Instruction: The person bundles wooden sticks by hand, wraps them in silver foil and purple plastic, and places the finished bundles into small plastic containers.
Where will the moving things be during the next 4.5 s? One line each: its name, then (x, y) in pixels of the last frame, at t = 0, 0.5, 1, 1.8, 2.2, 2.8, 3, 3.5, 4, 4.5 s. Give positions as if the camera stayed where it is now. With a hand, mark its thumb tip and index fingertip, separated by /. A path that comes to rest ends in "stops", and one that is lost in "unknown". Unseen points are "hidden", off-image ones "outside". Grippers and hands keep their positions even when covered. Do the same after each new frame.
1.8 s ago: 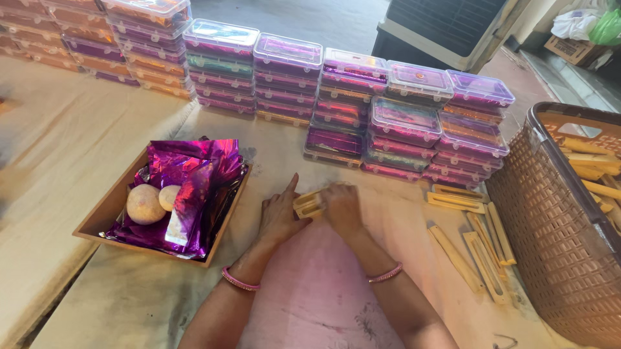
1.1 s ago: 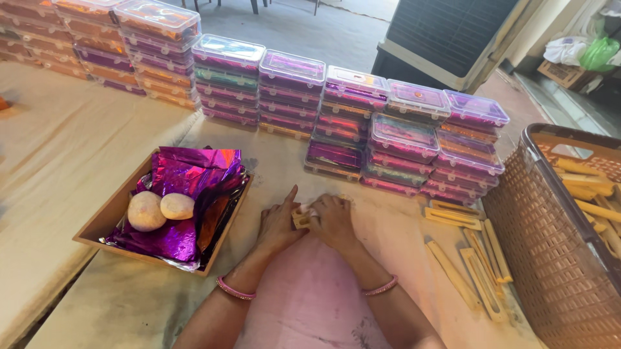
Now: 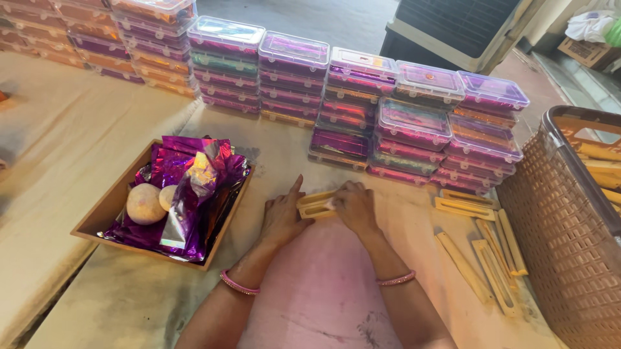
bundle of slotted wooden sticks: (316, 205) (350, 202) (312, 205) (338, 205) (316, 210) (319, 201) (318, 199) (332, 196) (333, 194) (329, 211)
slotted wooden stick: hidden hidden hidden (400, 201) (400, 201) (382, 201) (387, 199) hidden hidden hidden
peach wiping cloth: (331, 204) hidden hidden hidden hidden hidden hidden hidden hidden (384, 180)
left hand: (312, 224)/(297, 175) (313, 223)/(296, 176) (312, 222)/(297, 178) (305, 222)/(301, 184) (309, 223)/(304, 185) (302, 213)/(296, 186) (305, 208)/(297, 186) (310, 223)/(298, 174) (309, 220)/(296, 171) (315, 229)/(314, 205)
right hand: (337, 202)/(334, 202) (311, 210)/(307, 204) (325, 201)/(326, 194) (312, 220)/(306, 210) (336, 207)/(336, 199) (392, 201)/(390, 197) (359, 206)/(358, 203) (312, 224)/(299, 212) (306, 221)/(301, 202) (356, 201)/(366, 186)

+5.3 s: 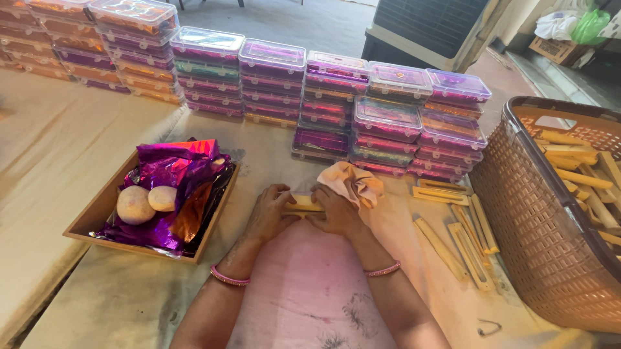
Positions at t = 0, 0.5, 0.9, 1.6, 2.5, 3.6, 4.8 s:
bundle of slotted wooden sticks: (304, 205) (313, 210) (309, 206) (292, 203) (318, 199) (324, 195) (337, 197)
peach wiping cloth: (353, 183) (355, 176) (333, 175) (317, 183) (289, 190) (290, 184) (294, 193)
left hand: (296, 218)/(292, 200) (295, 209)/(292, 195) (297, 216)/(299, 194) (290, 216)/(273, 169) (285, 209)/(263, 168) (288, 221)/(274, 170) (294, 213)/(292, 202)
right hand: (307, 216)/(316, 201) (343, 188)/(348, 177) (337, 188)/(332, 178) (310, 200)/(310, 186) (275, 204)/(279, 196) (280, 195)/(287, 195) (291, 197)/(296, 192)

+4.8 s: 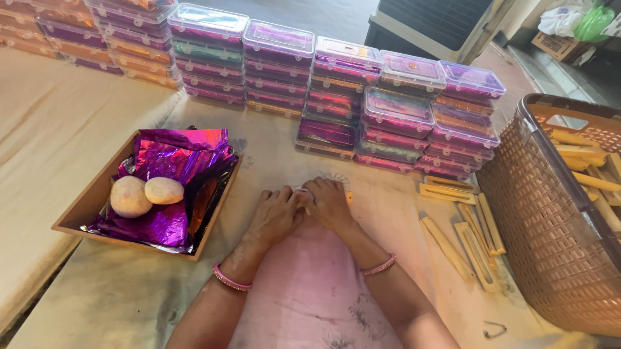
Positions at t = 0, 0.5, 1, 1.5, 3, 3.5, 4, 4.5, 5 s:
bundle of slotted wooden sticks: (346, 197) (311, 204) (306, 205) (339, 180) (335, 205) (305, 183) (347, 198) (319, 198) (316, 190)
peach wiping cloth: (303, 192) (342, 174) (319, 184) (365, 167) (360, 163) (326, 195) (300, 178) (314, 168) (329, 158)
left hand: (300, 212)/(299, 200) (297, 218)/(296, 173) (300, 216)/(294, 175) (321, 192)/(320, 176) (329, 199)/(335, 185) (295, 182)/(272, 157) (306, 203)/(300, 185) (314, 209)/(306, 189) (315, 193)/(313, 177)
right hand: (299, 195)/(303, 190) (337, 177)/(334, 173) (317, 190)/(320, 180) (370, 169)/(371, 160) (346, 174)/(360, 159) (331, 191)/(323, 183) (303, 200)/(303, 179) (337, 182)/(339, 181) (322, 184)/(328, 163)

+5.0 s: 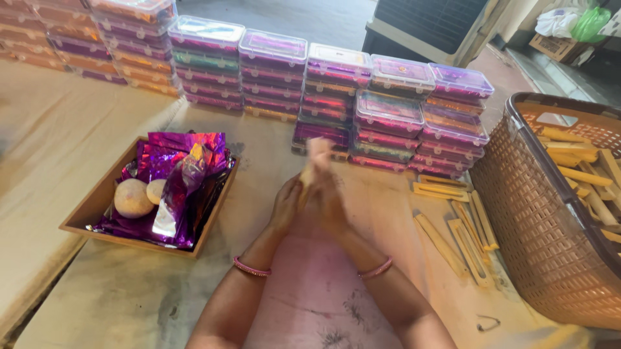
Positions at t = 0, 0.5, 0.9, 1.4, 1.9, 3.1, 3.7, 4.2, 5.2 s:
bundle of slotted wooden sticks: (307, 184) (326, 192) (318, 198) (256, 210) (256, 210) (256, 210) (256, 210) (284, 202) (326, 189)
peach wiping cloth: (319, 155) (347, 156) (368, 167) (369, 186) stops
purple and silver foil sheet: hidden hidden (186, 176) (186, 176) (172, 172) (192, 164) (264, 175) (308, 175) (295, 173)
round beige stone: (133, 198) (133, 198) (133, 198) (127, 192) (121, 186) (113, 190) (128, 200) stops
left hand: (310, 190)/(307, 175) (322, 191)/(323, 181) (315, 211)/(315, 187) (118, 168)/(96, 150) (164, 180)/(154, 166) (169, 189)/(160, 170) (226, 171)/(207, 146) (297, 211)/(291, 185) (283, 203)/(287, 196)
right hand: (314, 180)/(319, 160) (332, 184)/(334, 171) (354, 173)/(359, 165) (264, 182)/(262, 177) (174, 171)/(139, 157) (215, 165)/(212, 166) (296, 206)/(294, 200) (330, 188)/(323, 183) (328, 204)/(333, 181)

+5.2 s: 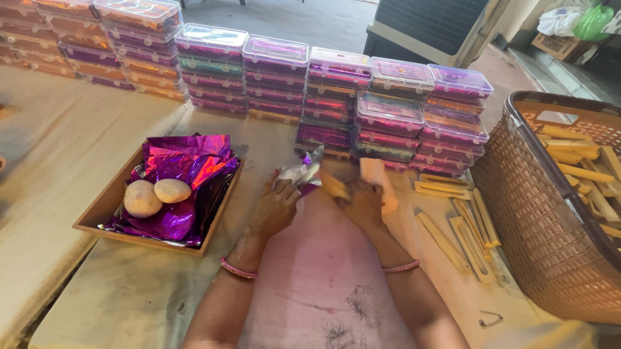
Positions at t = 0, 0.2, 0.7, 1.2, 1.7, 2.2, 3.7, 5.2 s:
bundle of slotted wooden sticks: (335, 186) (360, 164) (334, 182) (318, 195) (327, 182) (271, 158) (279, 196) (309, 206)
purple and silver foil sheet: (303, 173) (326, 170) (307, 181) (283, 184) (295, 191) (305, 207) (313, 194) (306, 186)
left hand: (291, 202)/(294, 196) (306, 214)/(317, 200) (330, 227)/(320, 209) (320, 237)/(310, 222) (304, 215)/(290, 206) (310, 233)/(306, 194) (303, 230)/(290, 191) (301, 216)/(303, 199)
right hand: (336, 203)/(340, 181) (354, 180)/(365, 171) (336, 189)/(333, 184) (320, 204)/(322, 197) (330, 200)/(336, 194) (296, 169)/(286, 159) (311, 208)/(314, 189) (319, 235)/(319, 224)

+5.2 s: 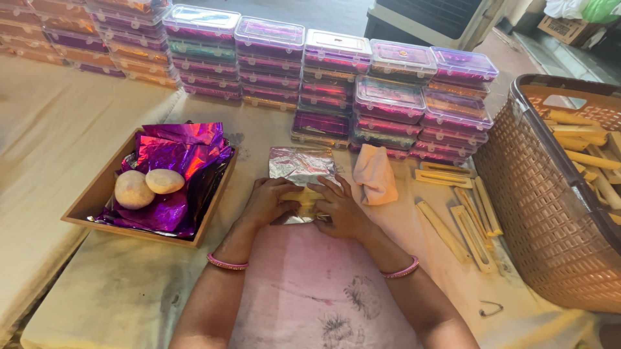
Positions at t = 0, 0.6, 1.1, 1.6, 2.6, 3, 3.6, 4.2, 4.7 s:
bundle of slotted wooden sticks: (305, 198) (313, 197) (311, 193) (310, 195) (310, 197) (318, 195) (313, 198) (322, 195) (321, 195)
clear plastic container with purple bundles: (321, 127) (321, 127) (321, 127) (321, 127) (321, 127) (321, 127) (299, 132) (457, 91) (465, 91)
right hand: (316, 226)/(317, 215) (316, 213)/(325, 196) (321, 204)/(329, 198) (323, 201)/(328, 200) (322, 202)/(327, 197) (319, 175)/(318, 170) (312, 146)/(308, 139) (475, 101)/(465, 98) (408, 124)/(403, 113)

